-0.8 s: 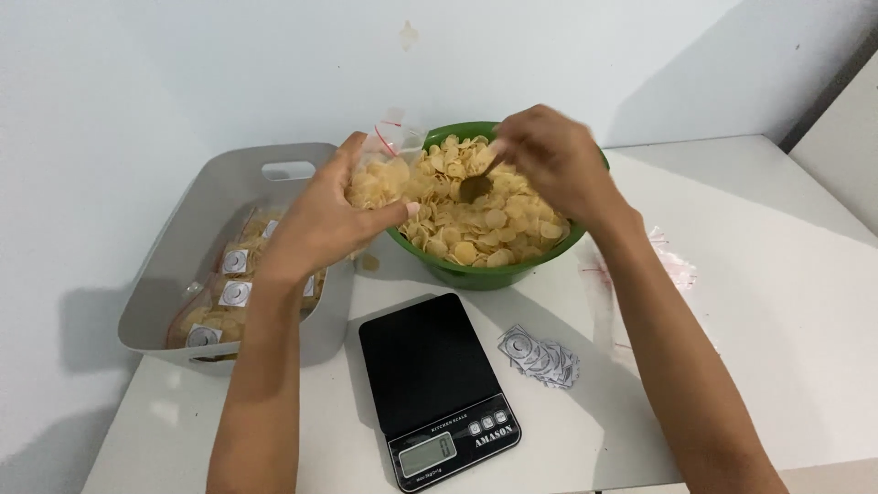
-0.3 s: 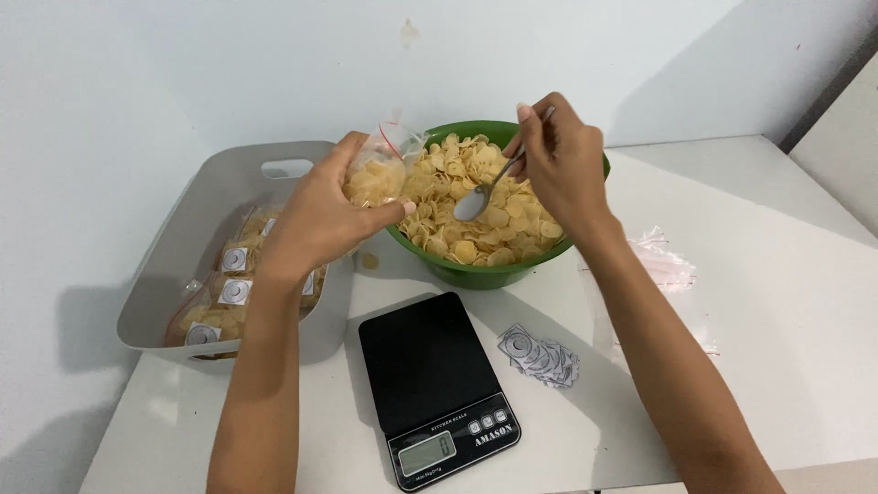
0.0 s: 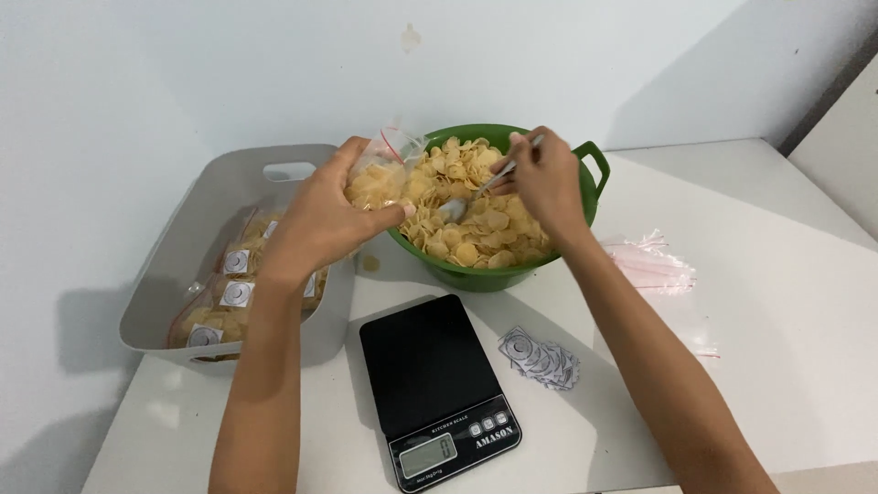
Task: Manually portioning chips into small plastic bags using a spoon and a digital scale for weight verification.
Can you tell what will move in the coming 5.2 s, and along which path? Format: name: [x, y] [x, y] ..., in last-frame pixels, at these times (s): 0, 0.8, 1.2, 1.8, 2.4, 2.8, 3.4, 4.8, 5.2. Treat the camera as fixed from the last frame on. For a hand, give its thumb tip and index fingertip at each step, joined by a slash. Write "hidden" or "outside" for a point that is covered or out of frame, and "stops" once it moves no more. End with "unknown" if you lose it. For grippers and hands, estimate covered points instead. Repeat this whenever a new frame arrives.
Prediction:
clear zip bag of chips: [380, 178] [384, 179] [381, 178] [437, 196] [388, 175] [375, 174] [377, 175] [430, 201] [384, 191]
metal spoon: [487, 182] [488, 186] [484, 181] [529, 128] [544, 195] [526, 194] [527, 179] [525, 131] [504, 209]
left hand: [400, 213]/[368, 145] [394, 215]/[380, 161] [401, 213]/[382, 158] [451, 230]/[413, 183] [408, 206]/[373, 157] [399, 206]/[354, 154] [396, 204]/[354, 154] [451, 213]/[402, 165] [416, 227]/[354, 167]
right hand: [514, 134]/[508, 153] [519, 146]/[513, 155] [533, 140]/[523, 160] [598, 75]/[585, 105] [596, 93]/[596, 137] [554, 122]/[541, 158] [564, 127]/[546, 151] [575, 103]/[555, 116] [528, 255]/[519, 239]

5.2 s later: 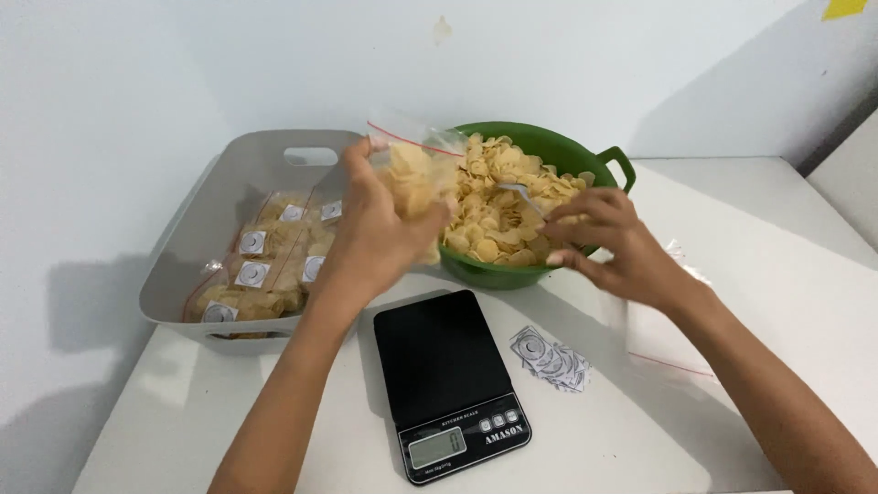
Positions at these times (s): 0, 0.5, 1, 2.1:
clear zip bag of chips: [414, 178] [441, 268] [418, 305] [439, 352]
metal spoon: [532, 204] [520, 217] stops
left hand: [444, 216]/[385, 152] [472, 319]/[404, 229] [447, 350]/[371, 262] [408, 337]/[376, 313]
right hand: [549, 253]/[540, 237] [498, 264]/[496, 248] [444, 321]/[449, 313] [467, 318]/[476, 333]

